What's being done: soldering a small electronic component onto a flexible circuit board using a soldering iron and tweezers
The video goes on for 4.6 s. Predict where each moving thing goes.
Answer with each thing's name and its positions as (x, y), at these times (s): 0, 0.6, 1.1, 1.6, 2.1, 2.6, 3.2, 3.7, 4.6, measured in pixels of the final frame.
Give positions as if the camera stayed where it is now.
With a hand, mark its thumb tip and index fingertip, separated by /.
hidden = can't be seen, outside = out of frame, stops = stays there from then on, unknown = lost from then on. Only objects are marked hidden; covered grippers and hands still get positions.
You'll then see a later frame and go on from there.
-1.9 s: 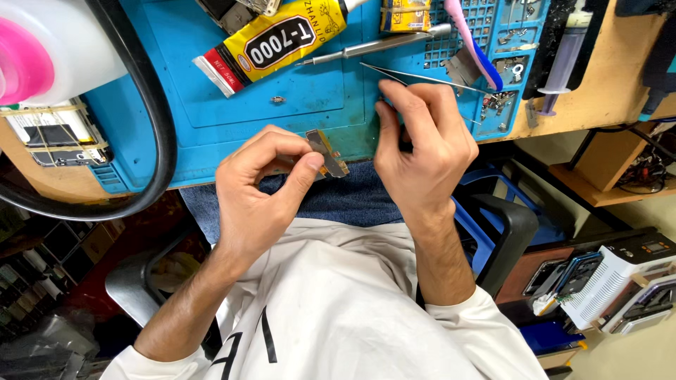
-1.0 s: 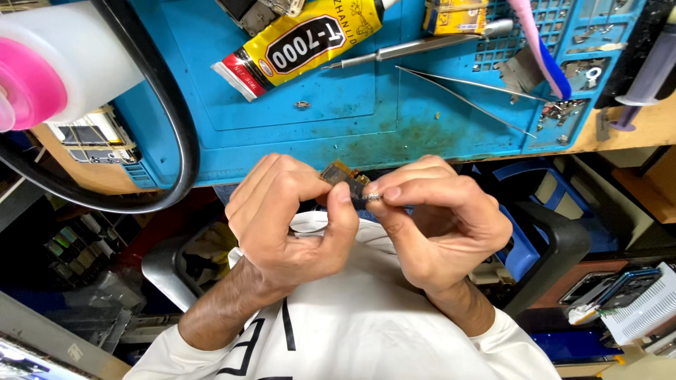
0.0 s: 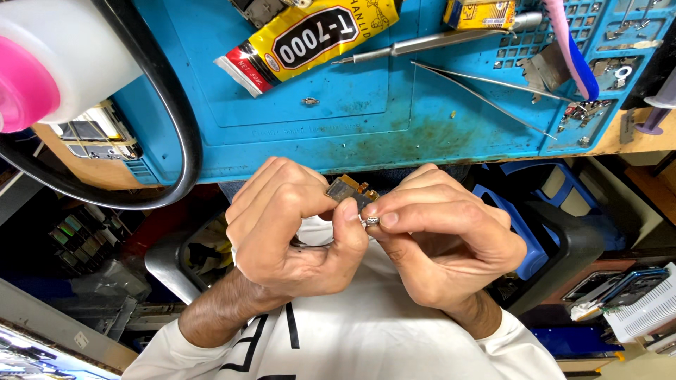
gray and orange flexible circuit board: (353, 193) (336, 170) (336, 152) (352, 170) (335, 156) (289, 161) (296, 163) (314, 154) (307, 144)
tiny silver connector component: (371, 222) (424, 165) (438, 105) stops
blue-handled soldering iron: hidden hidden hidden hidden outside outside (431, 143) (433, 129) (433, 129)
left hand: (348, 196)/(330, 219) (323, 173)/(312, 192) (321, 149)/(319, 165) (358, 181)/(354, 180) (333, 158)/(329, 172) (288, 163)/(291, 179) (289, 163)/(289, 180) (311, 156)/(308, 176) (311, 149)/(311, 164)
right hand: (376, 218)/(391, 222) (418, 167)/(441, 181) (438, 100)/(441, 97) (374, 187)/(402, 165) outside outside (490, 178)/(468, 158) (485, 175)/(490, 154) (444, 102)/(443, 112)

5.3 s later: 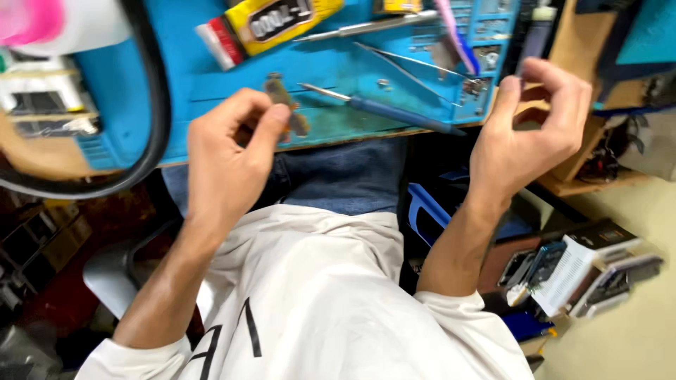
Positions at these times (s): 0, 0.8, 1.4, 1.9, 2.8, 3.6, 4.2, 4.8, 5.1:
gray and orange flexible circuit board: (286, 104) (293, 100) (291, 99) (296, 105) (290, 107) (291, 111) (286, 101) (293, 114) (297, 118)
flux syringe with purple plunger: (536, 40) (562, 87) (563, 100) (419, 143) (360, 142) (370, 138) (532, 80) (541, 51) (541, 51)
left hand: (287, 108)/(285, 135) (290, 100)/(286, 123) (288, 98)/(284, 120) (289, 102)/(288, 126) (284, 106)/(281, 127) (286, 110)/(278, 132) (286, 101)/(281, 125) (289, 117)/(288, 132) (293, 119)/(288, 138)
right hand: (510, 77)/(513, 68) (576, 94)/(580, 76) (571, 107)/(572, 92) (435, 148)/(441, 131) (362, 152)/(363, 131) (368, 151)/(375, 130) (525, 92)/(541, 81) (495, 66)/(510, 57) (414, 70)/(425, 53)

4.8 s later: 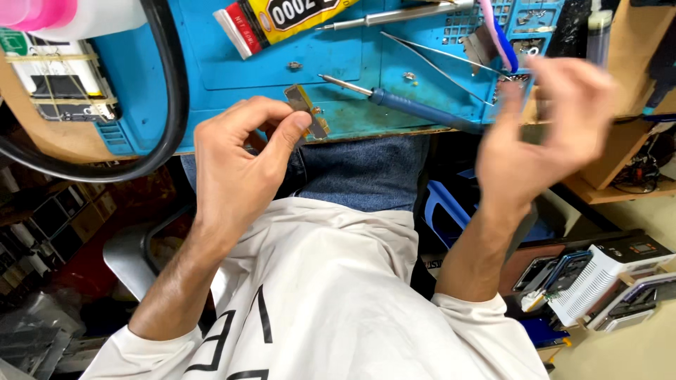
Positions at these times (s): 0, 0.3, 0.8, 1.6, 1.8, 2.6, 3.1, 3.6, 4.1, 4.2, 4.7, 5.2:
gray and orange flexible circuit board: (307, 112) (311, 116) (311, 111) (317, 116) (328, 99) (321, 88) stops
tiny silver connector component: (409, 76) (409, 76) (404, 74) (400, 68) (400, 68) (400, 68) (400, 68) (400, 68) (400, 68) (400, 68) (400, 68) (395, 73)
long metal tweezers: (440, 59) (440, 59) (440, 59) (440, 59) (440, 59) (440, 59) (440, 59) (429, 63) (546, 112) (529, 111) (493, 94) (490, 97)
left hand: (303, 114)/(301, 131) (307, 117)/(301, 136) (308, 112)/(305, 132) (317, 120)/(314, 137) (307, 119)/(286, 97) (312, 107)/(316, 105) (305, 101)/(311, 96) stops
right hand: (531, 67)/(549, 58) (440, 68)/(453, 51) (411, 69)/(415, 75) (336, 124)/(341, 131) (344, 115)/(350, 128) (337, 104)/(349, 122) (405, 99)/(405, 111) (442, 72)/(449, 62) (514, 98)/(576, 69) (493, 99)/(535, 80) (449, 92)/(478, 81) (437, 98)/(463, 81)

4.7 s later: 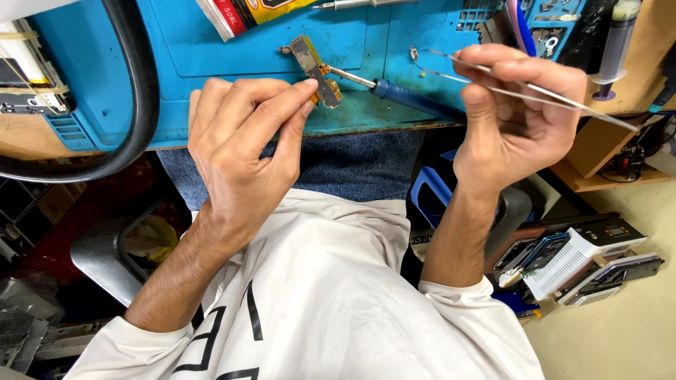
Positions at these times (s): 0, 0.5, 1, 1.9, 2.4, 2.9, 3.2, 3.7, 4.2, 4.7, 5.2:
tiny silver connector component: (413, 53) (409, 58) (412, 58) (412, 54) (412, 54) (379, 60) (329, 64) (315, 65) stops
long metal tweezers: (528, 92) (523, 95) (525, 92) (506, 102) (505, 103) (493, 99) (449, 84) (430, 82) stops
left hand: (303, 90)/(314, 87) (303, 88)/(313, 86) (304, 87)/(314, 87) (306, 88)/(312, 86) (305, 89)/(314, 87) (304, 88)/(310, 87) (299, 87)/(307, 85) (297, 87)/(302, 85) stops
right hand: (477, 87)/(510, 74) (461, 94)/(492, 73) (471, 83)/(508, 70) (461, 93)/(493, 81) (459, 91)/(488, 83) (439, 91)/(476, 84) (390, 89)/(426, 73) (371, 88)/(406, 73) (369, 89)/(401, 74) stops

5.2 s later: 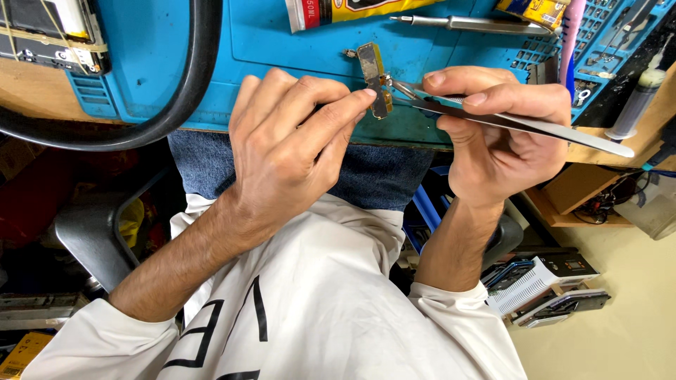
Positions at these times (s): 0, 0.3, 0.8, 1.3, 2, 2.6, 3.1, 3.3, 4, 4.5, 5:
long metal tweezers: (512, 120) (520, 124) (510, 123) (505, 123) (502, 125) (502, 125) (503, 121) (503, 122) (502, 124) (499, 124) (506, 118)

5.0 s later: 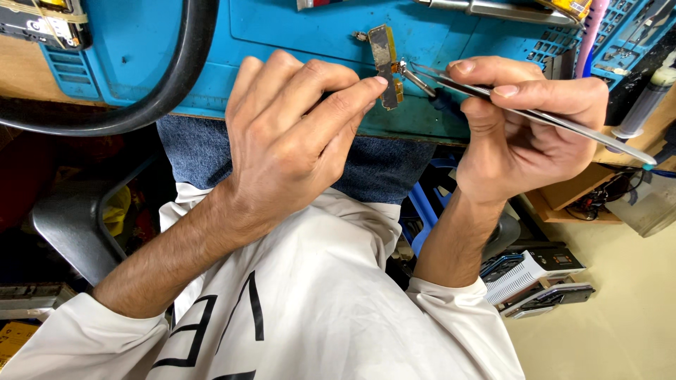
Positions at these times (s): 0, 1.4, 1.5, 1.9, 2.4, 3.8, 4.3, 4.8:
long metal tweezers: (533, 114) (536, 114) (536, 115) (532, 118) (529, 117) (518, 122) (522, 121) (549, 108)
right hand: (470, 100)/(508, 99) (475, 101)/(514, 101) (478, 102)/(513, 102) (476, 105)/(510, 102) (466, 106)/(501, 101) (458, 109)/(489, 101) (461, 108)/(497, 100) (493, 86)/(524, 89)

